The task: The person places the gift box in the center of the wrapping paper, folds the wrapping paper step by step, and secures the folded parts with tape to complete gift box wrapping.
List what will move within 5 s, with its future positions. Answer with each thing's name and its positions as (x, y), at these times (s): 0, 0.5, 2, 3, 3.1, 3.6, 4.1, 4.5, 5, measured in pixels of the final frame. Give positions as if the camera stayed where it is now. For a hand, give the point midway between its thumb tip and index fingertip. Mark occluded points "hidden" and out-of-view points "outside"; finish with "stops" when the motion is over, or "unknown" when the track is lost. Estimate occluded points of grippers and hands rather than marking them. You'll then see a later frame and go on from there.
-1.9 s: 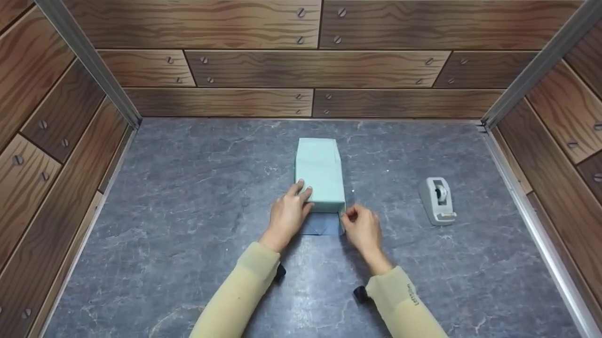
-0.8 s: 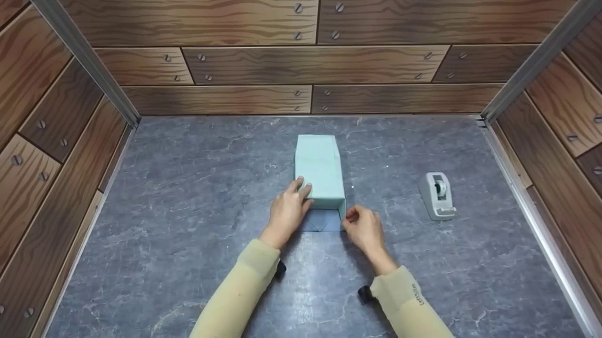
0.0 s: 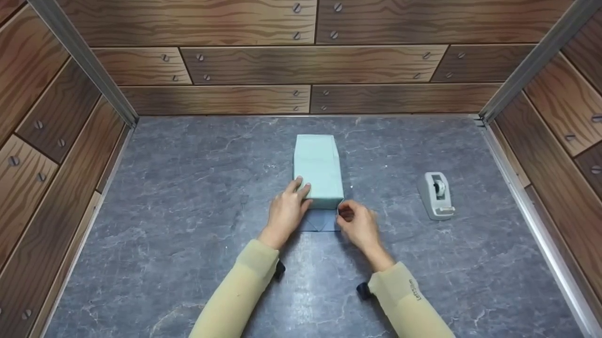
right hand: (345, 214) (337, 219) (335, 230) (334, 232) (332, 234) (332, 239) (332, 242) (328, 247) (331, 235)

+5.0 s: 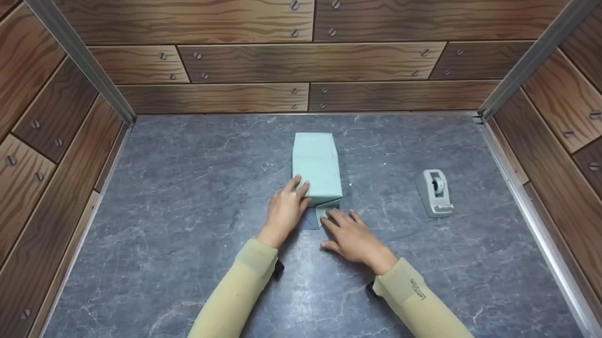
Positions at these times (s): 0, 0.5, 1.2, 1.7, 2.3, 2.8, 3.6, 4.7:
left hand: (318, 194) (318, 194) (318, 194) (318, 194) (318, 194) (318, 194) (318, 194) (305, 199)
right hand: (330, 233) (329, 230) (326, 242) (329, 238) (329, 241) (341, 216) (336, 196) (336, 195)

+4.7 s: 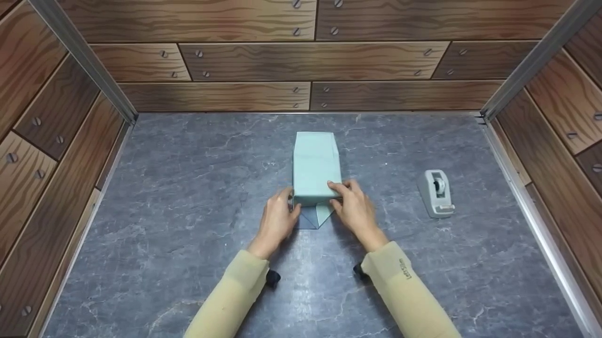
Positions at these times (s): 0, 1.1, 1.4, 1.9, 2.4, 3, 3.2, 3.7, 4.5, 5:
left hand: (306, 199) (301, 210) (301, 210) (302, 207) (300, 206) (299, 211) (300, 213) (308, 215) (311, 217) (315, 219)

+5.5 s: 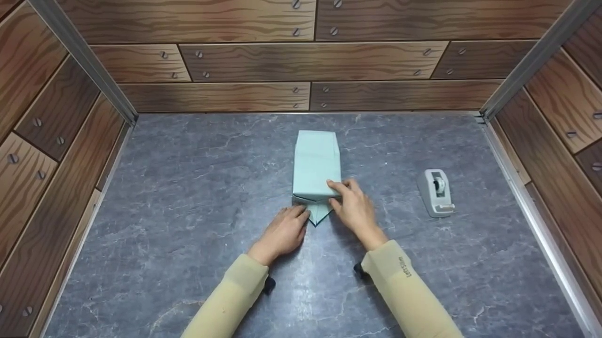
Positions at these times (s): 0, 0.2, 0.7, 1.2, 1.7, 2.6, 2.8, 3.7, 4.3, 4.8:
left hand: (316, 221) (316, 221) (324, 231) (326, 232) (324, 227) (323, 229) stops

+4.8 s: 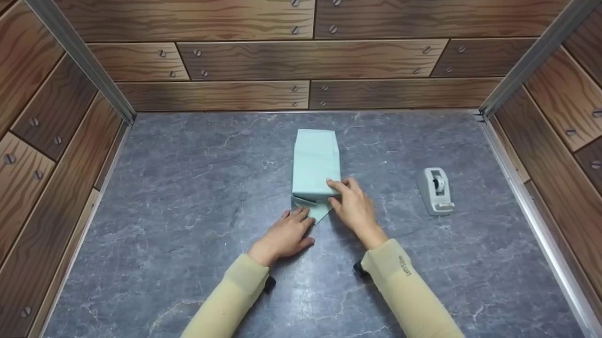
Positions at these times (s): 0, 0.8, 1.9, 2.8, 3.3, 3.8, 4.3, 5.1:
left hand: (322, 232) (322, 237) (323, 233) (320, 230) (319, 230) (323, 227) (325, 221) (324, 219)

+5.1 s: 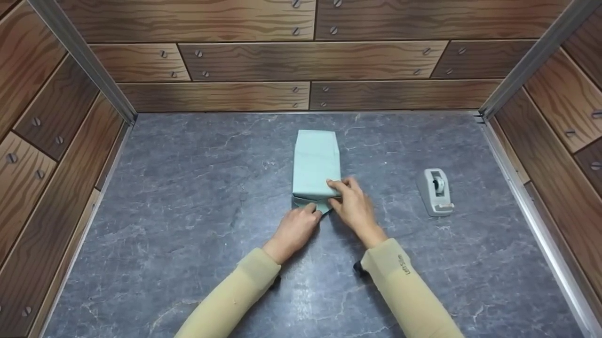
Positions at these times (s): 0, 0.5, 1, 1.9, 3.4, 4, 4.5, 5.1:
left hand: (324, 220) (322, 212) (322, 211) (324, 199) stops

